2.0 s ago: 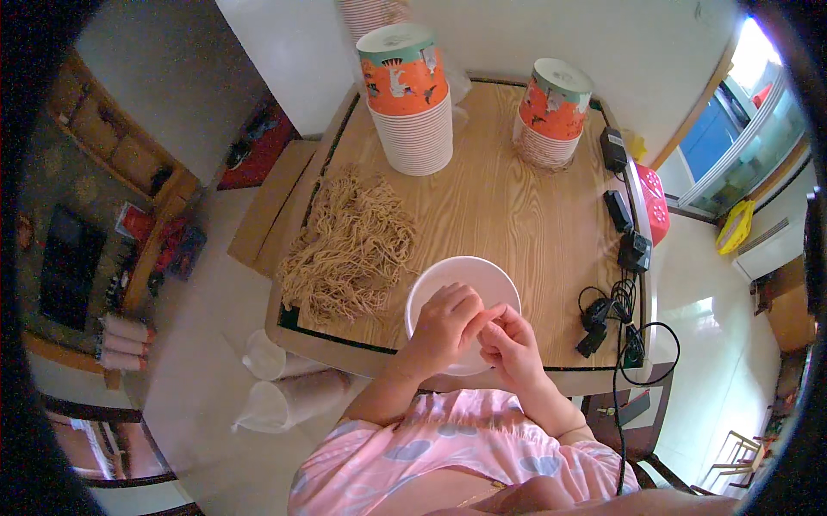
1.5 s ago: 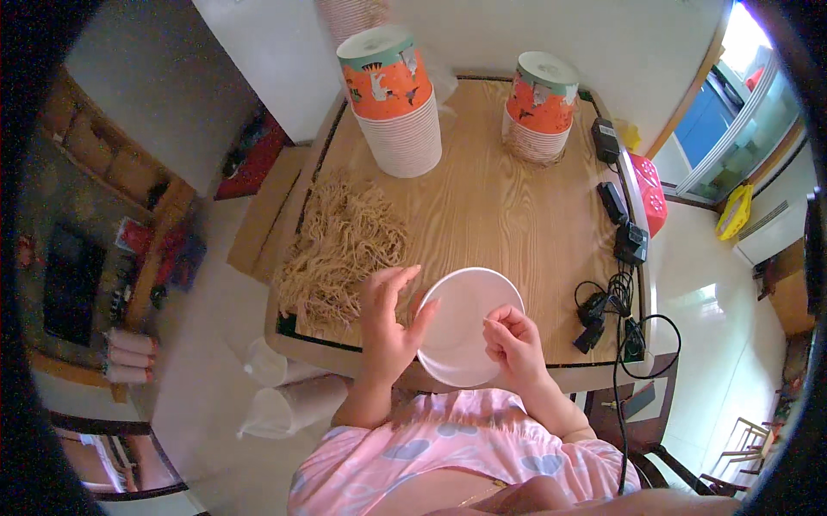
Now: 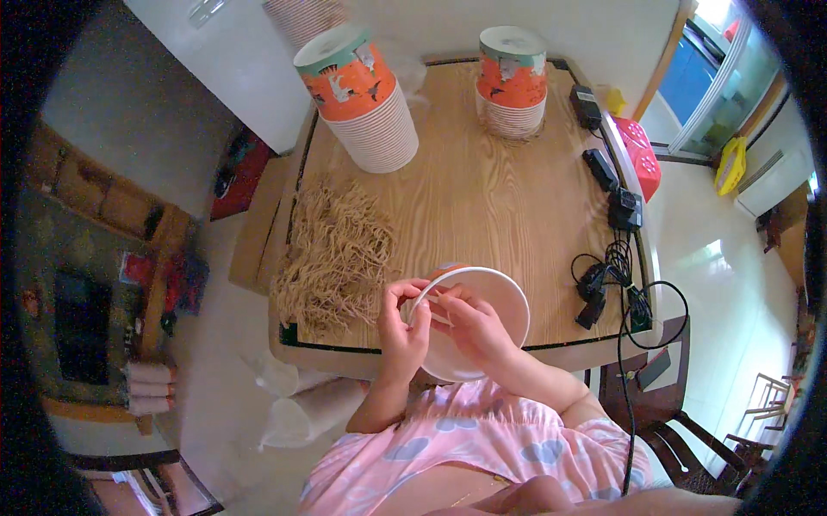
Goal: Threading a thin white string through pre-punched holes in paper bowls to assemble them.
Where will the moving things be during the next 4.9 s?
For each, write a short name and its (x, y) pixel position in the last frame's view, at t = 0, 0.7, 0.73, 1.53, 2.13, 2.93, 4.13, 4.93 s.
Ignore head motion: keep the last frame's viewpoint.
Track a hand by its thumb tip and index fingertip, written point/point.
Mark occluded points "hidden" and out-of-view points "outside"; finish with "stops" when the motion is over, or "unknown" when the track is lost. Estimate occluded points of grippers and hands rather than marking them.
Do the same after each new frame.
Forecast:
orange printed paper bowl with white interior: (470, 322) (471, 323) (471, 323) (470, 327) (473, 326) (473, 328) (482, 318) (495, 285)
right hand: (448, 297)/(443, 299) (443, 297)/(436, 298) (443, 297)/(436, 298) (440, 306)/(435, 307) (440, 307)/(435, 305) (439, 305)/(431, 298) (428, 320)/(424, 308) (444, 309)/(443, 302)

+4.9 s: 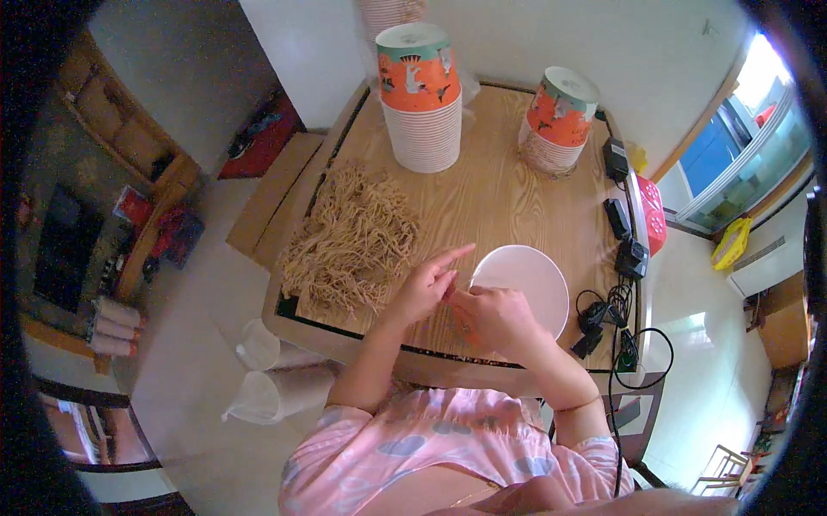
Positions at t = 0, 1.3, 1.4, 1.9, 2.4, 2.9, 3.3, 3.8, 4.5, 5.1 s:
orange printed paper bowl with white interior: (516, 298) (524, 292) (524, 292) (526, 292) (521, 294) (502, 356) (499, 362) (495, 363) (492, 367) (498, 369)
thin twine string: hidden (473, 282) (472, 282) (475, 280) (474, 279) (493, 297) stops
left hand: (457, 271)/(469, 249) (469, 274)/(469, 271) (465, 274)/(467, 269) (471, 272)/(475, 265) (466, 271)/(468, 279) (485, 284)/(483, 284) (490, 287)/(487, 281) (490, 288)/(486, 283) (498, 298)/(496, 289) (494, 305)/(490, 305)
right hand: (463, 311)/(462, 304) (472, 308)/(476, 304) (473, 308)/(477, 304) (474, 313)/(479, 307) (513, 289)/(517, 262) (508, 294)/(506, 299) (490, 294)/(488, 298) (498, 280)/(499, 281) (494, 292)/(495, 294) (494, 285)/(491, 297)

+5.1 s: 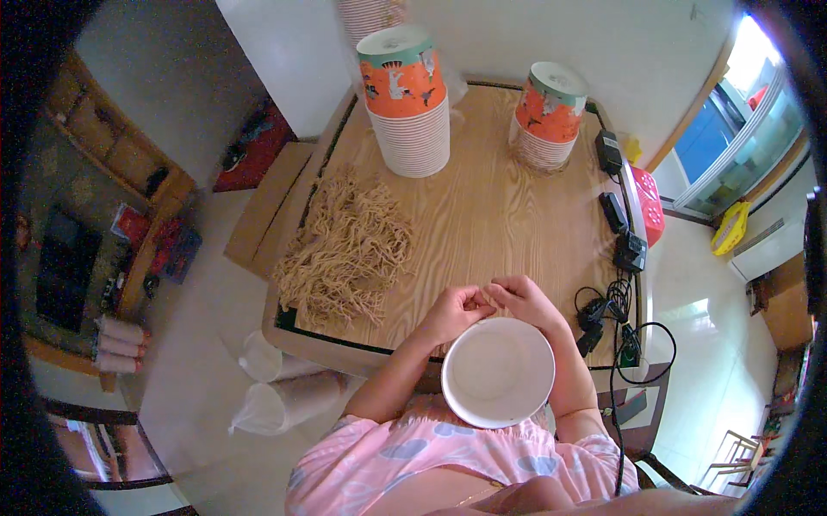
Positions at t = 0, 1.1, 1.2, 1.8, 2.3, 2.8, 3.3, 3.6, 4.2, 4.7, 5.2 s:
orange printed paper bowl with white interior: (498, 372) (500, 370) (499, 370) (500, 369) (500, 369) (499, 364) (493, 358) stops
left hand: (491, 308)/(487, 308) (490, 309)/(486, 307) (488, 309)/(483, 307) (490, 306)/(481, 309) (491, 307)/(481, 309) (472, 313)/(474, 308) (481, 304)/(480, 300) (478, 301)/(477, 299) (474, 301)/(475, 298) (479, 299)/(479, 302) (476, 288)/(476, 294)
right hand: (489, 289)/(487, 300) (491, 294)/(491, 296) (489, 294)/(490, 295) (500, 287)/(499, 288) (489, 294)/(495, 292) (488, 289)/(491, 290) (483, 286)/(484, 292) (482, 287)/(484, 295) (486, 289)/(489, 295) (490, 302)/(493, 299) (486, 295)/(497, 292)

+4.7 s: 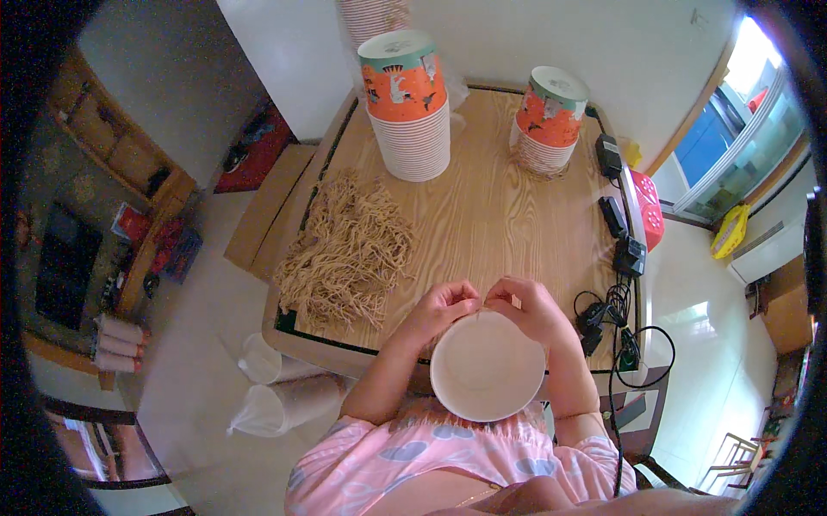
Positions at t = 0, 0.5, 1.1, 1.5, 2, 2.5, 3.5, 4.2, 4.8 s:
left hand: (479, 303)/(478, 306) (476, 292)/(475, 298) (470, 283)/(476, 288) (471, 287)/(471, 290) (474, 285)/(475, 291) (471, 290)/(478, 289) (469, 286)/(473, 282) stops
right hand: (490, 306)/(493, 303) (486, 299)/(497, 296) (488, 292)/(494, 288) (484, 299)/(493, 294) (482, 298)/(492, 289) (485, 291)/(488, 285) (490, 285)/(486, 281) (486, 288)/(486, 286) (477, 302)/(478, 302)

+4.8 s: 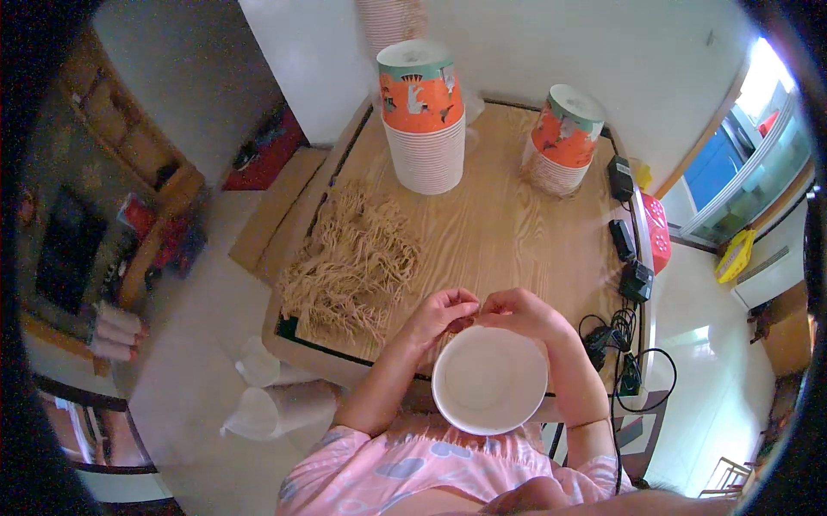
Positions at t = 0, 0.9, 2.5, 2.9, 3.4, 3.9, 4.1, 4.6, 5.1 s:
orange printed paper bowl with white interior: (490, 378) (489, 379) (486, 385) (483, 396) stops
thin twine string: (476, 317) (484, 314) (488, 320) (488, 335) (486, 339) (487, 330) stops
left hand: (473, 305)/(476, 304) (475, 307)/(478, 305) (480, 320)/(481, 309) (480, 339)/(481, 327) (475, 341)/(478, 334) (476, 333)/(480, 319) (478, 331)/(482, 318) (480, 321)/(482, 316) (482, 319)/(482, 319)
right hand: (482, 321)/(483, 320) (490, 317)/(490, 315) (491, 319)/(491, 320) (489, 335)/(490, 335) (488, 343)/(491, 341) (487, 331)/(490, 329) (487, 325)/(490, 327) (485, 329)/(483, 332) (484, 328)/(481, 331)

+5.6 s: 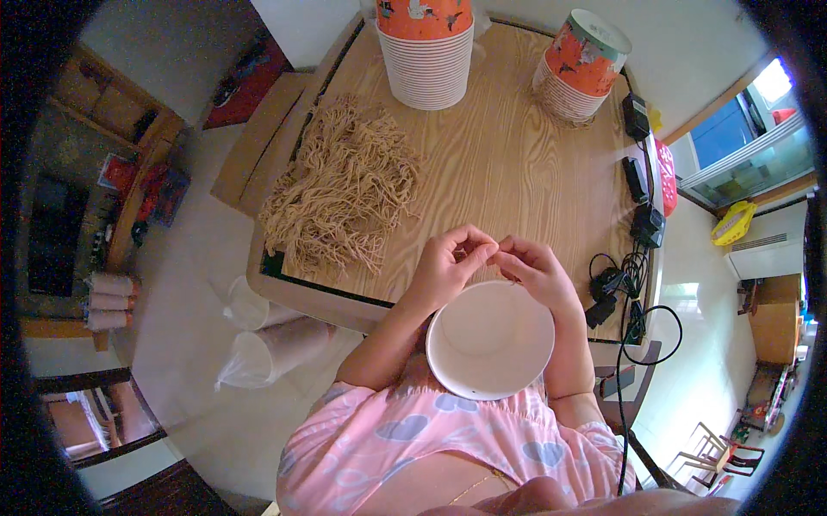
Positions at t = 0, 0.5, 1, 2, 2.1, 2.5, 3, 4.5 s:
thin twine string: (500, 262) (498, 261) (501, 262) (501, 260) (502, 255) (502, 252) (501, 253) (510, 318)
left hand: (491, 248)/(491, 248) (488, 248)/(486, 250) (490, 251)/(490, 251) (485, 242)/(486, 243) (486, 238)/(485, 239) (485, 238)/(485, 236) (487, 234)/(484, 233) (506, 296)/(512, 287)
right hand: (497, 256)/(492, 264) (500, 255)/(497, 263) (500, 256)/(498, 262) (503, 248)/(499, 260) (503, 244)/(498, 257) (501, 232)/(494, 246) (500, 238)/(496, 249) (514, 310)/(516, 314)

